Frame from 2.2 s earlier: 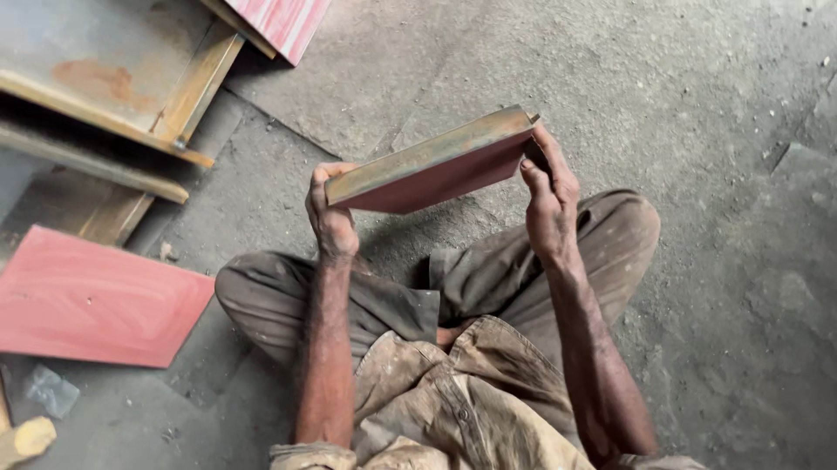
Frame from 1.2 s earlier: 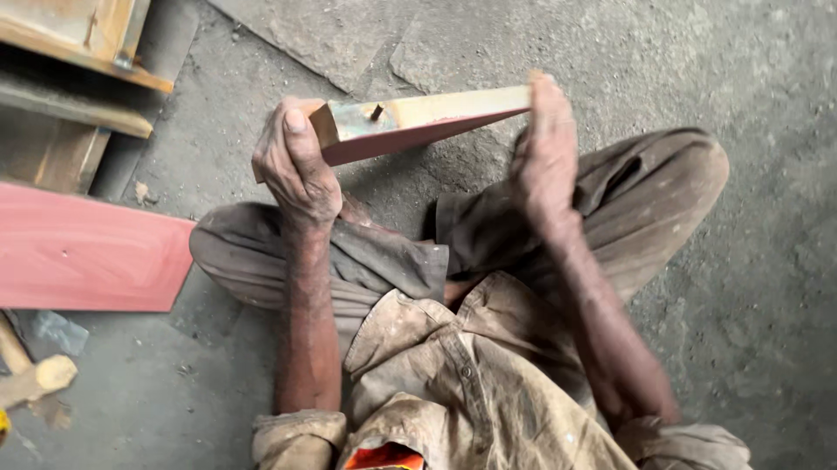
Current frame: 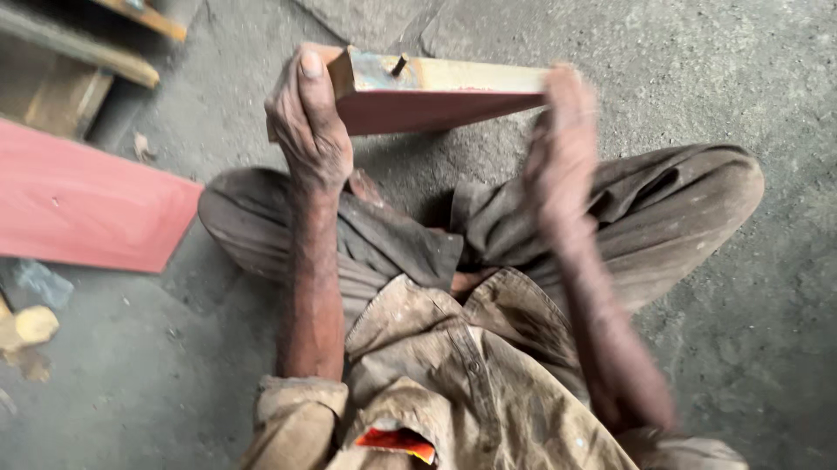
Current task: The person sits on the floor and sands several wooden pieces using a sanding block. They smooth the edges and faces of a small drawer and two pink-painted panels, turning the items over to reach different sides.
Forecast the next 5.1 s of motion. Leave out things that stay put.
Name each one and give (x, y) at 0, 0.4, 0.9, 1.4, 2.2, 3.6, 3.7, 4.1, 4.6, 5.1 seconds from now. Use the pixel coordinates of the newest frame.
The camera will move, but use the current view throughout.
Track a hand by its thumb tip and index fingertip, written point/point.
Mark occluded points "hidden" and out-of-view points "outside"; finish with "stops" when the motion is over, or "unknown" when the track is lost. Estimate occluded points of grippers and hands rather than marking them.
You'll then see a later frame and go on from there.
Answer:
pink-faced rimmed panel: (425, 102) (421, 93) (417, 93) (423, 92) (422, 95) (396, 81) (542, 102) (387, 94) (397, 101) (411, 97)
brown sandpaper piece: (560, 76) (534, 70) (469, 59) (444, 24) (438, 21) (405, 139) (375, 112) (417, 140) (421, 71) (555, 74)
left hand: (303, 67)/(331, 70) (336, 56)/(370, 51) (357, 52)/(389, 52) (371, 52)/(402, 40) (360, 47)/(391, 45) (382, 58)/(359, 38) (381, 79)/(348, 56) (318, 71)/(352, 58) (309, 76)/(346, 84) (337, 58)/(373, 56)
right hand: (543, 106)/(535, 65) (526, 117)/(528, 90) (491, 116)/(468, 67) (470, 93)/(437, 54) (477, 53)/(414, 70) (409, 179)/(378, 134) (422, 149)/(383, 117) (454, 159)/(419, 126) (471, 140)/(448, 79) (551, 102)/(546, 51)

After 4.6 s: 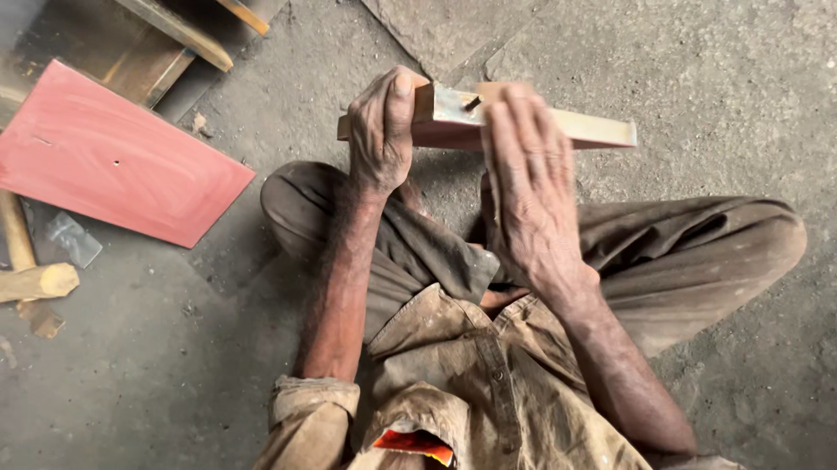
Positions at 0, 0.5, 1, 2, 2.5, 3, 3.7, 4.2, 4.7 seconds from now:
pink-faced rimmed panel: (464, 123) (480, 121) (521, 132) (487, 115) (445, 92) (535, 98) (532, 111) (563, 106) (420, 128)
brown sandpaper piece: (494, 99) (611, 120) (539, 43) hidden hidden hidden (720, 33) (717, 16) (583, 170)
left hand: (394, 89)/(417, 101) (426, 77)/(448, 79) (477, 102)/(491, 92) (360, 60)/(383, 68) (386, 53)/(409, 59) (400, 63)/(406, 56) (369, 69)/(397, 61) (501, 90)/(467, 41) (364, 105)/(310, 66)
right hand: (527, 168)/(523, 110) (602, 145)/(605, 97) (565, 91)/(554, 29) (629, 158)/(635, 118) (459, 142)/(511, 87) (444, 123)/(485, 79) (755, 81)/(721, 53) (751, 73)/(802, 22) (594, 163)/(608, 129)

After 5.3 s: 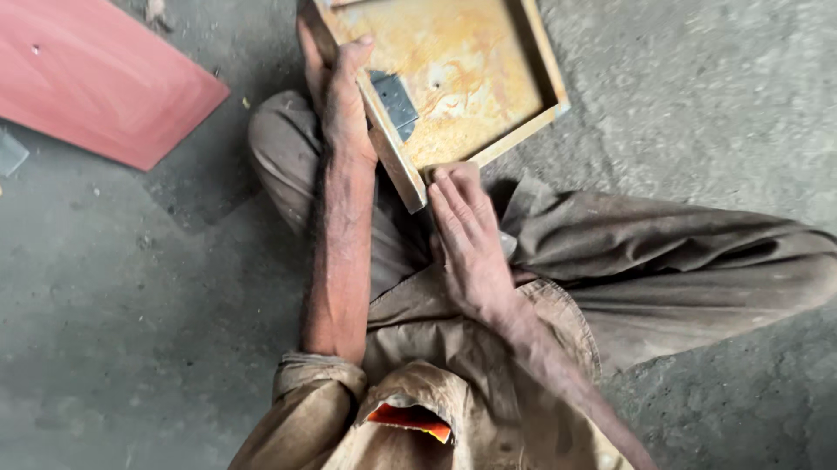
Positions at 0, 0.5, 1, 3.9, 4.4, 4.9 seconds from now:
pink-faced rimmed panel: (438, 78) (442, 90) (443, 86) (466, 81) (502, 62) (531, 72)
brown sandpaper piece: (442, 175) (528, 139) (551, 108) (497, 156) (449, 213) (476, 203)
left hand: (363, 49)/outside (363, 52)/(316, 9) (361, 51)/(334, 11) (354, 25)/(369, 14) outside (452, 18)/outside
right hand: (487, 196)/(470, 160) (530, 172)/(530, 131) (509, 172)/(510, 126) (520, 177)/(513, 142) (460, 238)/(462, 188) (471, 209)/(489, 149)

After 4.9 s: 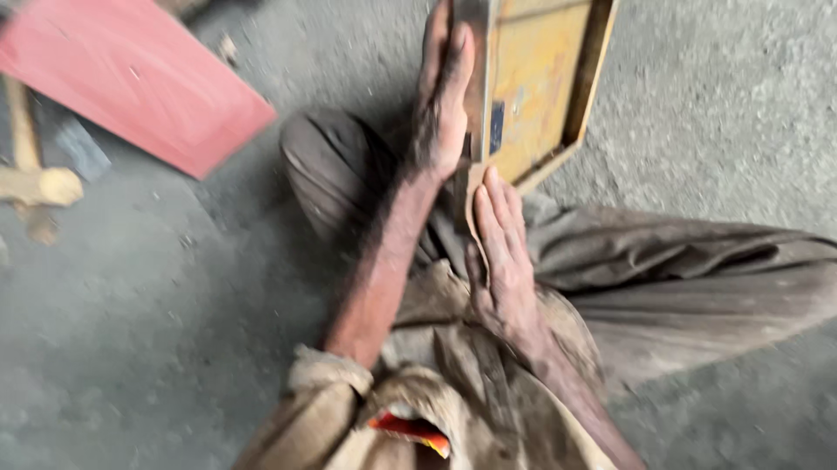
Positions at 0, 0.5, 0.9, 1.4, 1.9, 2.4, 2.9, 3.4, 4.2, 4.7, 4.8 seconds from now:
pink-faced rimmed panel: (530, 91) (555, 84) (543, 104) (564, 117) (580, 107) (600, 110) (613, 108) (613, 105) (607, 113) (593, 118) (591, 119)
brown sandpaper piece: (476, 196) (495, 64) (603, 138) (515, 207) (536, 201) (536, 209) (616, 148) (679, 224) (633, 255) (577, 269) (557, 272)
left hand: (460, 45)/(454, 3) (471, 58)/(455, 10) (501, 75)/(493, 13) (556, 121)/(546, 35) (587, 138)/(575, 32) (592, 145)/(596, 46) (586, 157)/(604, 59) (587, 161)/(613, 60) (583, 147)/(600, 55) (574, 146)/(584, 51) (579, 152)/(591, 55)
right hand: (472, 204)/(486, 145) (489, 166)/(508, 108) (595, 183)/(598, 132) (505, 228)/(503, 201) (515, 206)/(526, 195) (522, 209)/(540, 201) (607, 155)/(624, 154) (699, 151)/(605, 97) (594, 196)/(540, 158) (574, 205)/(501, 194) (554, 208)/(487, 203)

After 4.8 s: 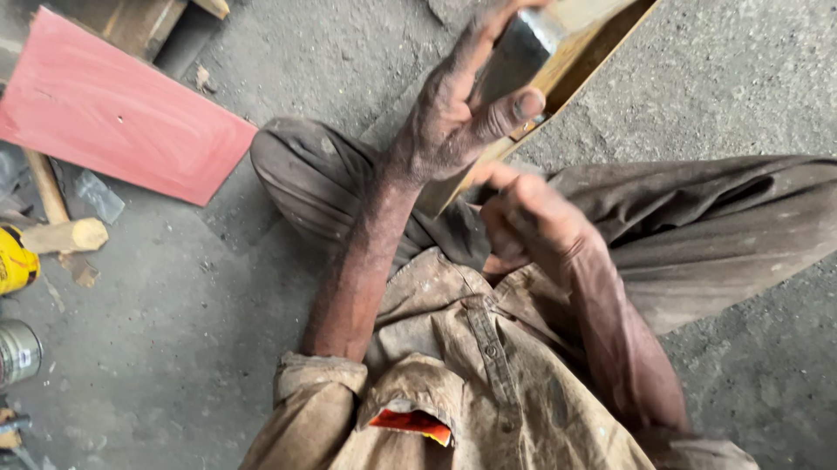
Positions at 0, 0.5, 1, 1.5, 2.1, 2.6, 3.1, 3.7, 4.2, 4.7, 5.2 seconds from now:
pink-faced rimmed panel: (539, 78) (537, 85) (536, 76) (549, 90) (554, 89) (536, 75) (528, 71) (567, 93) (565, 103) (564, 95) (552, 97)
brown sandpaper piece: (539, 242) (553, 238) (563, 219) (484, 214) (509, 196) (484, 195) (586, 127) (607, 52) (606, 50) (601, 43) (599, 39)
left hand: (533, 116)/(526, 11) (538, 128)/(534, 25) (522, 106)/(507, 2) (555, 143)/(573, 39) (560, 151)/(577, 49) (538, 113)/(533, 5) (492, 72)/outside (521, 133)/(517, 43) (517, 138)/(518, 47) (523, 121)/(514, 27) (506, 115)/(496, 25)
right hand: (522, 177)/(462, 181) (506, 197)/(457, 196) (568, 186)/(527, 164) (509, 217)/(490, 189) (500, 183)/(497, 172) (515, 184)/(497, 168) (603, 105)/(610, 78) (610, 48)/(606, 25) (606, 35)/(595, 17) (602, 29)/(586, 10) (607, 52)/(599, 34)

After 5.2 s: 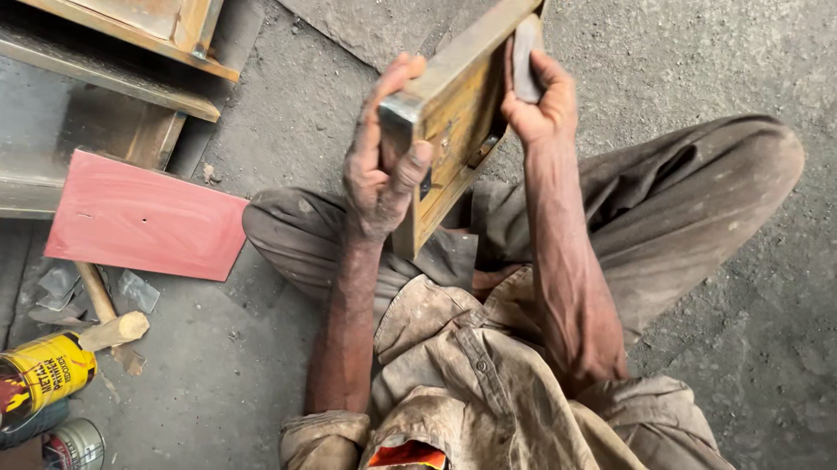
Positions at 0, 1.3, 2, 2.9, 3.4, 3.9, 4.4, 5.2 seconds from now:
pink-faced rimmed panel: (460, 124) (401, 117) (385, 123) (376, 127) (379, 128) (373, 122) (382, 117) (369, 126)
brown sandpaper piece: (526, 60) (499, 104) (463, 66) (463, 74) (462, 22) (370, 47) (317, 84) (398, 51)
left hand: (423, 148)/(399, 80) (347, 122)/(310, 71) (307, 125)/(278, 86) (292, 122)/(276, 96) (295, 115)/(277, 92) (298, 106)/(289, 88) (288, 108)/(290, 90) (288, 112)/(283, 95)
right hand: (535, 69)/(526, 55) (493, 107)/(498, 69) (479, 83)/(472, 52) (484, 100)/(473, 75) (484, 59)/(468, 24) (384, 86)/(373, 49) (353, 108)/(341, 78) (397, 62)/(384, 45)

